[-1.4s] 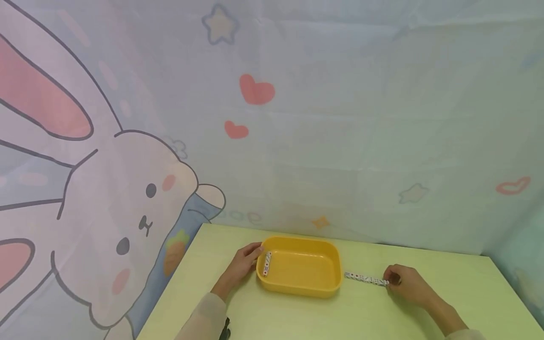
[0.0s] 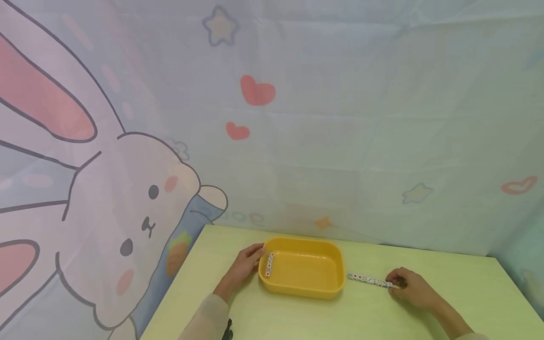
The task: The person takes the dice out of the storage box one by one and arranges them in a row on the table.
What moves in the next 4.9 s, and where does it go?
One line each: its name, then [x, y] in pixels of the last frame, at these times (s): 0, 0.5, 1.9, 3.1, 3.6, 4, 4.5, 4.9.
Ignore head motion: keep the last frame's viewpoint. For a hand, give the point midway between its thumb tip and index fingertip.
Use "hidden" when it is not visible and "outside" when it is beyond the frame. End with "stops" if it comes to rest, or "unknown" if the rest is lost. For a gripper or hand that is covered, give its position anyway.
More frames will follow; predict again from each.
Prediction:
right hand: [378, 278] [377, 274] [270, 254] [269, 267] [269, 267] [266, 268] [267, 270] [270, 266]

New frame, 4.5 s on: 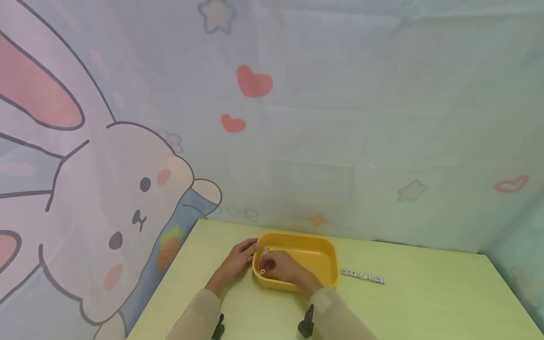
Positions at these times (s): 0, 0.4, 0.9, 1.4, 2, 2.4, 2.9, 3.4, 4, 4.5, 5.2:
small white die: [263, 271] [265, 266] [297, 260] [346, 257] [389, 271] [387, 280] stops
right hand: [261, 266] [263, 262] [293, 257] [339, 255] [377, 268] [376, 274] [376, 276] [372, 271] [327, 245] [281, 243] [265, 252]

